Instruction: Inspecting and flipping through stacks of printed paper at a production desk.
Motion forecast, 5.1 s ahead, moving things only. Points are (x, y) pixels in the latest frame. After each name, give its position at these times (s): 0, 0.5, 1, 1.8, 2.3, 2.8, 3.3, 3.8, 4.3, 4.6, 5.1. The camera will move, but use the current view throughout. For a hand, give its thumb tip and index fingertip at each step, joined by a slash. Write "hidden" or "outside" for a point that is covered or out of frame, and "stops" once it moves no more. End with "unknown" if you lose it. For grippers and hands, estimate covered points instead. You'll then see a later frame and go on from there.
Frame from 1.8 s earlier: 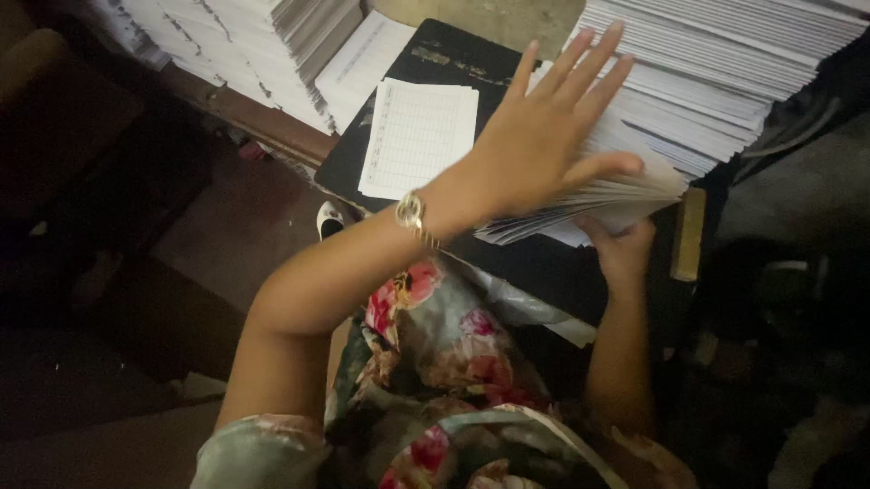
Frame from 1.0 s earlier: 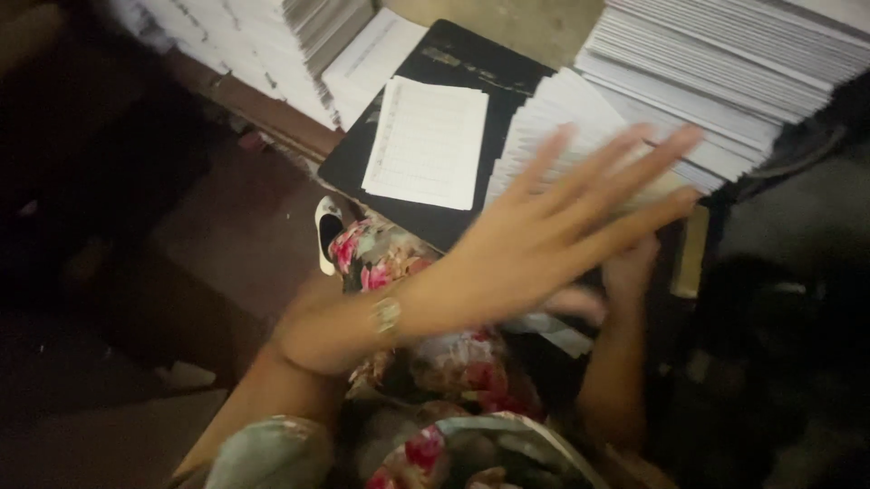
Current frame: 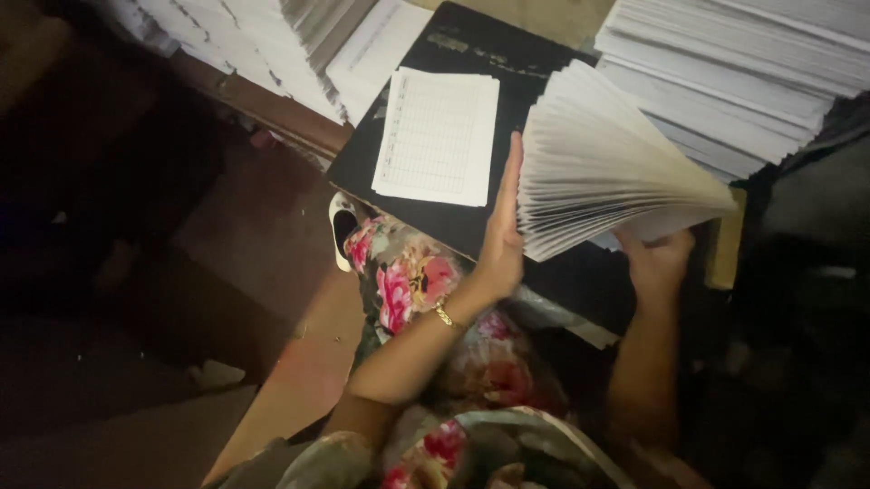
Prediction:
thick stack of printed sheets: (605, 166) (606, 162) (611, 160) (634, 171) (620, 183) (536, 299) (473, 325) (502, 300) (471, 283) (465, 265) (469, 278)
left hand: (506, 241)/(519, 142) (502, 137)/(554, 72) (503, 116)/(572, 95) (540, 255)/(522, 126) (553, 212)/(533, 180) (535, 308)/(527, 300) (530, 291)/(526, 291) (535, 290)/(534, 288) (527, 288)/(526, 286) (530, 291)/(508, 311) (523, 308)/(509, 333)
right hand: (614, 231)/(642, 210) (611, 220)/(636, 202) (612, 236)/(637, 215) (610, 226)/(632, 207) (625, 205)/(646, 206) (596, 269)/(622, 266) (527, 297)/(534, 286) (508, 276)/(506, 266) (500, 209)/(498, 198) (499, 194)/(494, 188) (497, 190)/(488, 183)

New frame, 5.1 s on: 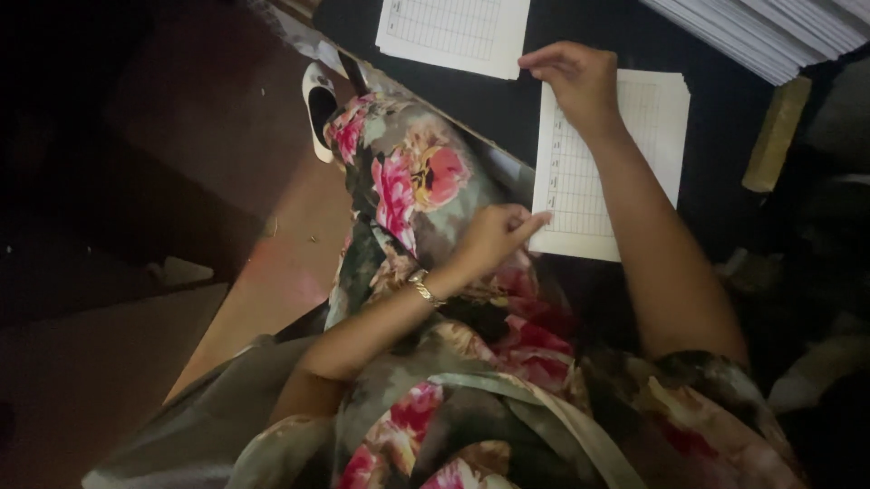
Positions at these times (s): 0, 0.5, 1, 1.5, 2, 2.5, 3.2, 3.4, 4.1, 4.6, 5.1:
thick stack of printed sheets: (598, 170) (663, 217) (603, 196) (755, 222) (755, 222) (755, 222) (685, 196) (686, 194) (690, 184) (755, 208) (653, 199)
thin stack of printed sheets: (455, 30) (455, 30) (455, 30) (455, 30) outside (585, 78) (604, 163) (603, 164) (610, 161) hidden hidden
left hand: (549, 217)/(529, 244) (550, 228)/(525, 248) (545, 182)/(542, 186) (427, 10)/(408, 0) (437, 34)/outside (513, 157)/(488, 79) (548, 195)/(539, 129) (543, 195)/(535, 134) (538, 190)/(542, 138) (561, 193)/(534, 139) (543, 225)/(537, 196)
right hand: (532, 72)/(524, 62) (537, 67)/(531, 52) (579, 189)/(609, 117) (576, 231)/(568, 193) (572, 243)/(563, 198) (709, 228)/(745, 187) (665, 200)/(701, 164) (653, 220)/(708, 162) (645, 258)/(700, 192) (688, 253)/(706, 233) (648, 258)/(631, 261)

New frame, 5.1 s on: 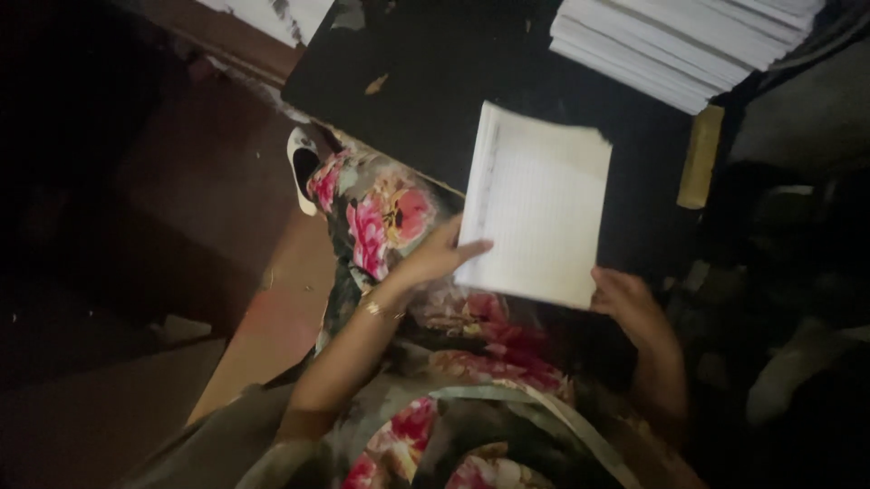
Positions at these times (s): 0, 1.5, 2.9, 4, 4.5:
thick stack of printed sheets: (537, 206) (593, 90) (530, 224) (497, 218) (501, 210)
yellowish wooden block: (700, 156) hidden (705, 146) (480, 199) (478, 164)
left hand: (488, 244)/(484, 219) (498, 147)/(505, 79) (509, 225)/(510, 230) (513, 219)/(512, 220) (513, 221)/(515, 222)
right hand: (593, 269)/(585, 274) (595, 180)/(619, 158) (682, 163)/(708, 172) (504, 206)/(491, 181) (495, 153)/(511, 150)

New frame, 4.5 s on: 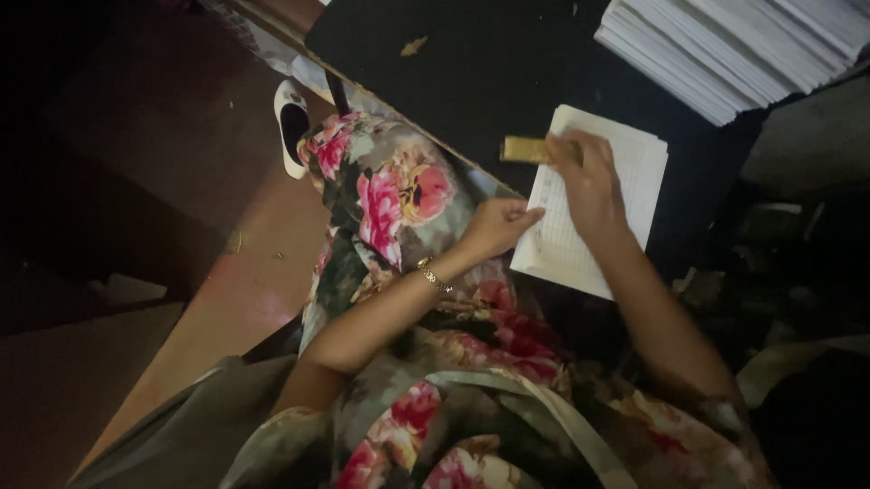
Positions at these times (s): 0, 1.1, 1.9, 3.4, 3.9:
thick stack of printed sheets: (587, 204) (591, 199) (597, 150) stops
yellowish wooden block: (530, 149) (573, 98) (518, 167) (515, 192) (520, 199)
left hand: (540, 212)/(538, 213) (558, 222)/(550, 232) (538, 227)/(531, 233) (538, 216)/(535, 223) (541, 213)/(547, 222)
right hand: (553, 140)/(560, 139) (600, 113)/(590, 87) (545, 181)/(532, 160) (540, 217)/(528, 188) (548, 218)/(534, 199)

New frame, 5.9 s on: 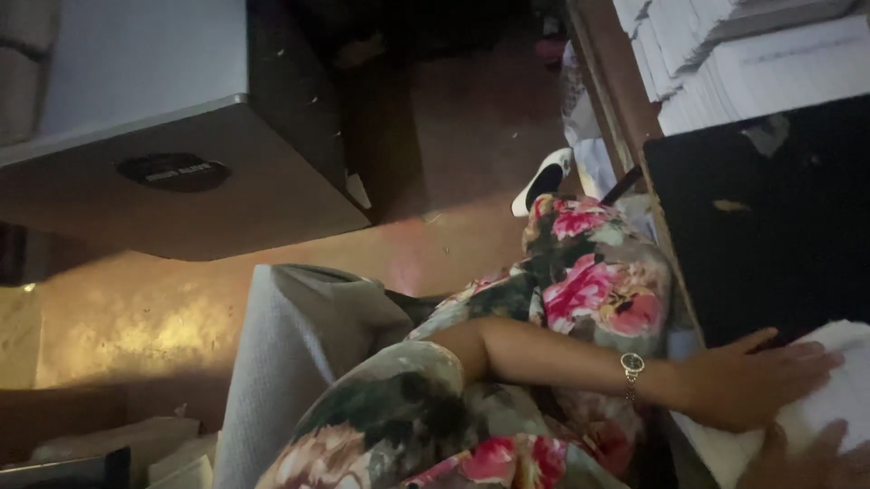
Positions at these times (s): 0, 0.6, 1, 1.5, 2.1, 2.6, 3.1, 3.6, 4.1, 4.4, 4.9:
thick stack of printed sheets: (802, 401) (807, 413) (810, 416) (815, 404) (854, 444) (846, 436) stops
yellowish wooden block: hidden hidden hidden hidden outside outside (723, 414) (703, 408) (707, 409) (749, 430) outside
left hand: (777, 419)/(832, 376) (772, 423)/(816, 371) (774, 425)/(814, 372) (763, 411)/(783, 351) (749, 422)/(788, 380) (714, 361)/(743, 354) (710, 385)/(727, 367) (700, 389)/(719, 367) (707, 394)/(726, 370) (714, 380)/(735, 358) (730, 437)/(744, 381)
right hand: (776, 425)/(843, 426) (779, 420)/(843, 425) (781, 420)/(846, 426) (780, 434)/(851, 432) (810, 480)/outside outside (738, 428)/(690, 414) (716, 422)/(667, 411) (717, 419)/(666, 410) (757, 448)/(732, 421) outside

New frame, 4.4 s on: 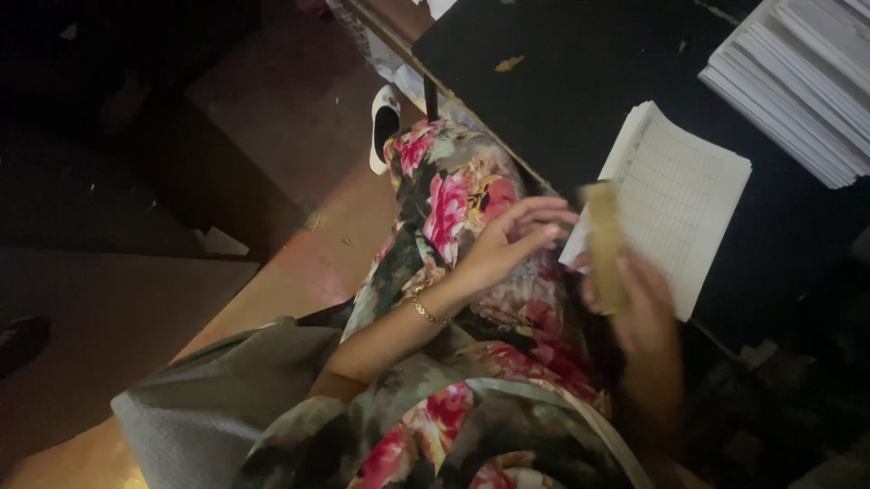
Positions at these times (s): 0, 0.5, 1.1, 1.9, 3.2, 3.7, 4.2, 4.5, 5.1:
thick stack of printed sheets: (663, 206) (660, 208) (669, 218) (677, 215) (622, 226) (679, 214) (731, 184) (749, 169) (738, 181)
yellowish wooden block: (605, 247) (786, 223) (784, 218) hidden (820, 268) stops
left hand: (556, 228)/(564, 198) (596, 261)/(583, 211) (589, 260)/(598, 237) (624, 213)/(639, 161) (567, 249)/(573, 242) (597, 226)/(593, 205) (696, 200)/(701, 78) (666, 156)/(682, 72) (650, 143)/(673, 97)
right hand: (618, 256)/(595, 247) (773, 260)/(803, 227) (773, 252)/(792, 225) (583, 304)/(631, 250) (637, 284)/(665, 245) (675, 257)/(719, 230) (723, 224)/(809, 203) (738, 226)/(805, 196) (731, 223)/(778, 217)

